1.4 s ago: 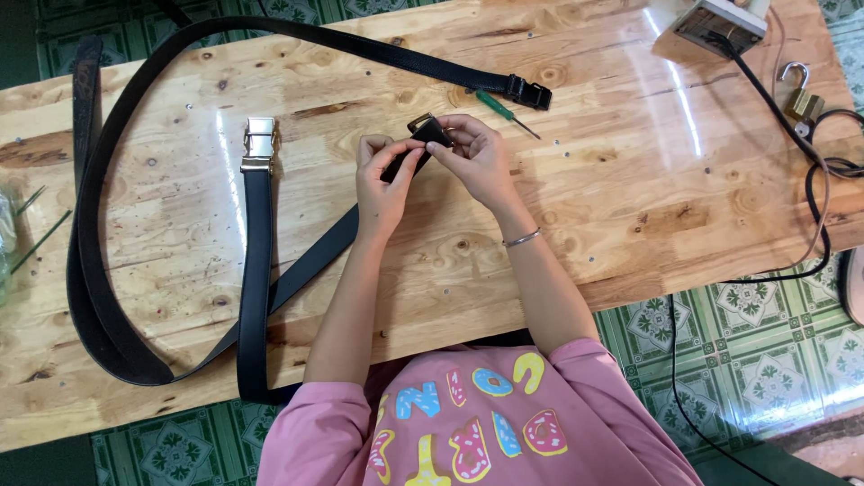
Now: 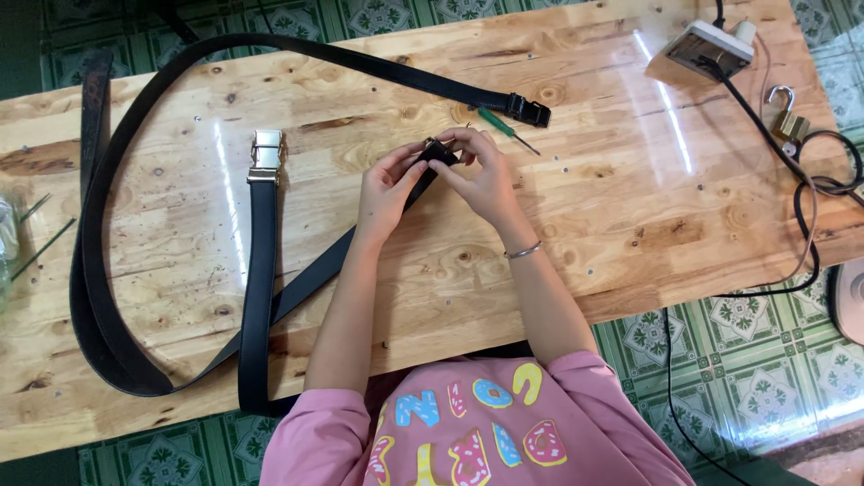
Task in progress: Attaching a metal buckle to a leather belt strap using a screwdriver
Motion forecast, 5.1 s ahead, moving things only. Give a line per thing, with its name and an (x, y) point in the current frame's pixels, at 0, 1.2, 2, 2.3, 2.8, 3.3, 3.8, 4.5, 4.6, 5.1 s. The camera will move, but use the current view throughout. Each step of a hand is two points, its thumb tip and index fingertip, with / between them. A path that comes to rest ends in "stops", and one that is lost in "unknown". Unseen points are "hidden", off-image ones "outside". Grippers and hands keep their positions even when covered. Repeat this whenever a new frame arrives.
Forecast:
black leather belt with pin buckle: (324, 267) (341, 275) stops
small green-handled screwdriver: (505, 128) (499, 126) (522, 106) (475, 134) (465, 142) (466, 147) (463, 153) stops
left hand: (428, 161)/(426, 142) (457, 185)/(455, 172) (458, 188)/(452, 178) (456, 189)/(447, 174) (455, 190)/(445, 176) (455, 188)/(445, 177) (454, 185)/(449, 184) (456, 188)/(444, 177) stops
right hand: (429, 164)/(441, 136) (476, 156)/(478, 152) (511, 121)/(522, 104) (467, 141)/(483, 107) (457, 149)/(469, 115) (464, 152)/(468, 127) (462, 158)/(464, 138) (469, 148)/(476, 128) (465, 147)/(469, 124) (461, 144)/(455, 129)

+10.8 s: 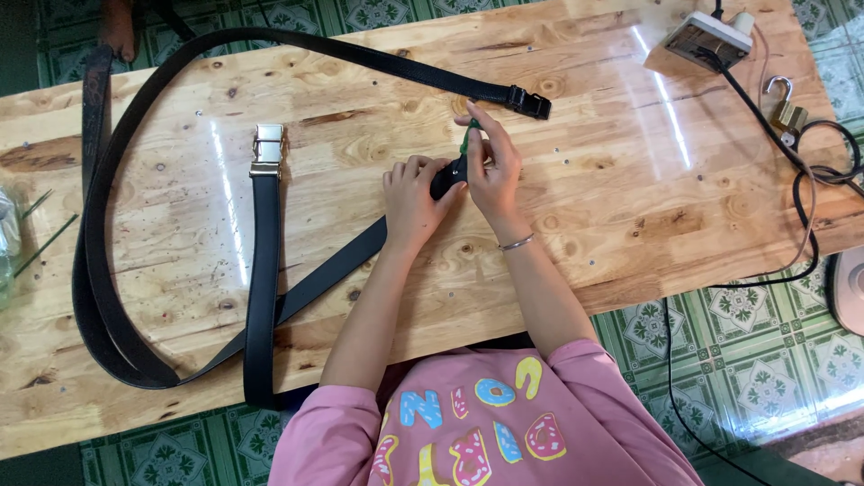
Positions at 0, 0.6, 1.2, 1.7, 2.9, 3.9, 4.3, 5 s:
right hand: (476, 131)/(470, 107) (464, 130)/(473, 119) (483, 125)/(471, 107) (474, 129)/(468, 111) (481, 129)/(470, 106) (470, 125)/(498, 111) (480, 126)/(473, 107) (467, 129)/(480, 120)

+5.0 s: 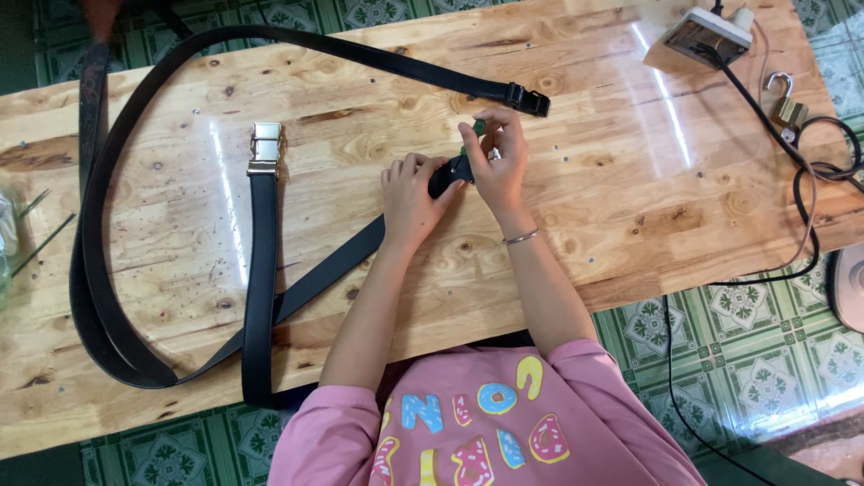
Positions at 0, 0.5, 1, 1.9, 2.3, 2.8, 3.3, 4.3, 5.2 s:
small green-handled screwdriver: (475, 134) (469, 144) (465, 141) (465, 138) (463, 140) (463, 141) (513, 128) (525, 116) (471, 149)
right hand: (465, 125)/(479, 116) (471, 133)/(463, 111) (472, 126)/(463, 111) (474, 124)/(465, 106) (472, 126)/(463, 112) (466, 128)/(475, 119) (520, 107)/(516, 107) (545, 108)/(534, 100) (480, 131)/(469, 125)

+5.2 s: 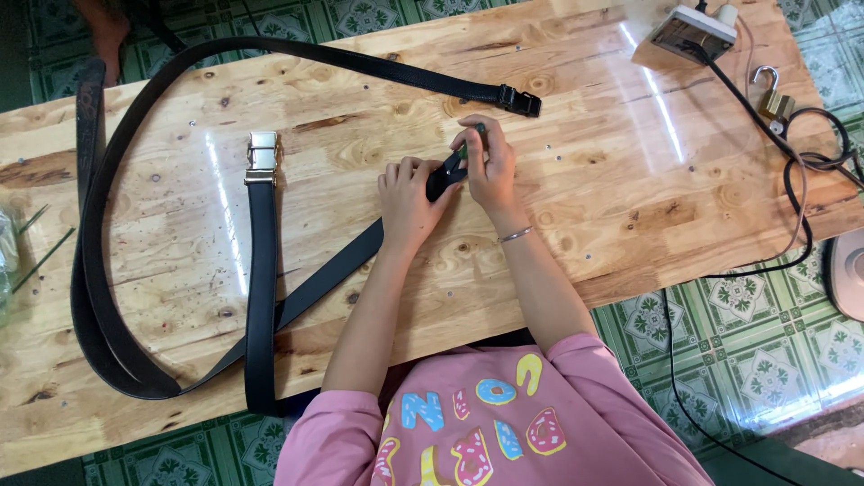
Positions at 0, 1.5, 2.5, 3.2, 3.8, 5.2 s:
right hand: (474, 131)/(463, 125) (456, 127)/(460, 116) (468, 131)/(479, 105) (466, 136)/(460, 119) (465, 139)/(465, 125) (465, 137)/(468, 115)

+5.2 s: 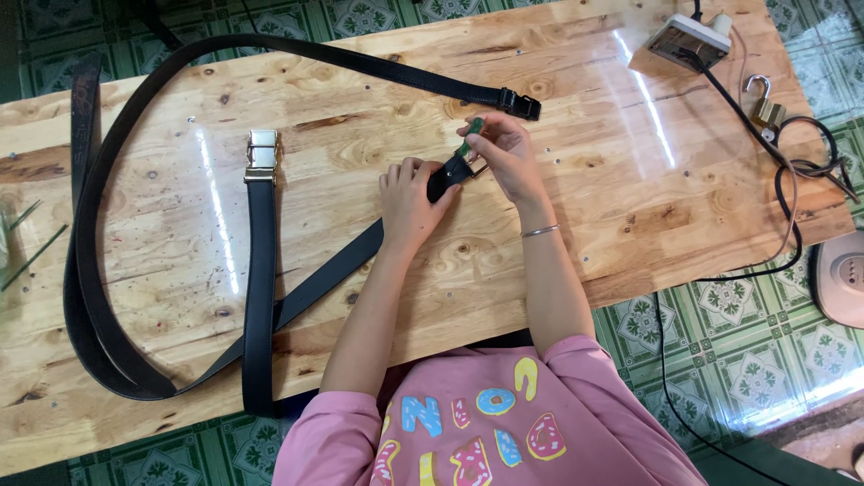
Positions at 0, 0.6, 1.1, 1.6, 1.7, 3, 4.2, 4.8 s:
right hand: (466, 139)/(469, 117) (468, 138)/(475, 127) (458, 135)/(478, 128) (467, 133)/(471, 107) (459, 135)/(471, 113) (469, 135)/(459, 121) (442, 140)/(450, 127) (443, 143)/(444, 127)

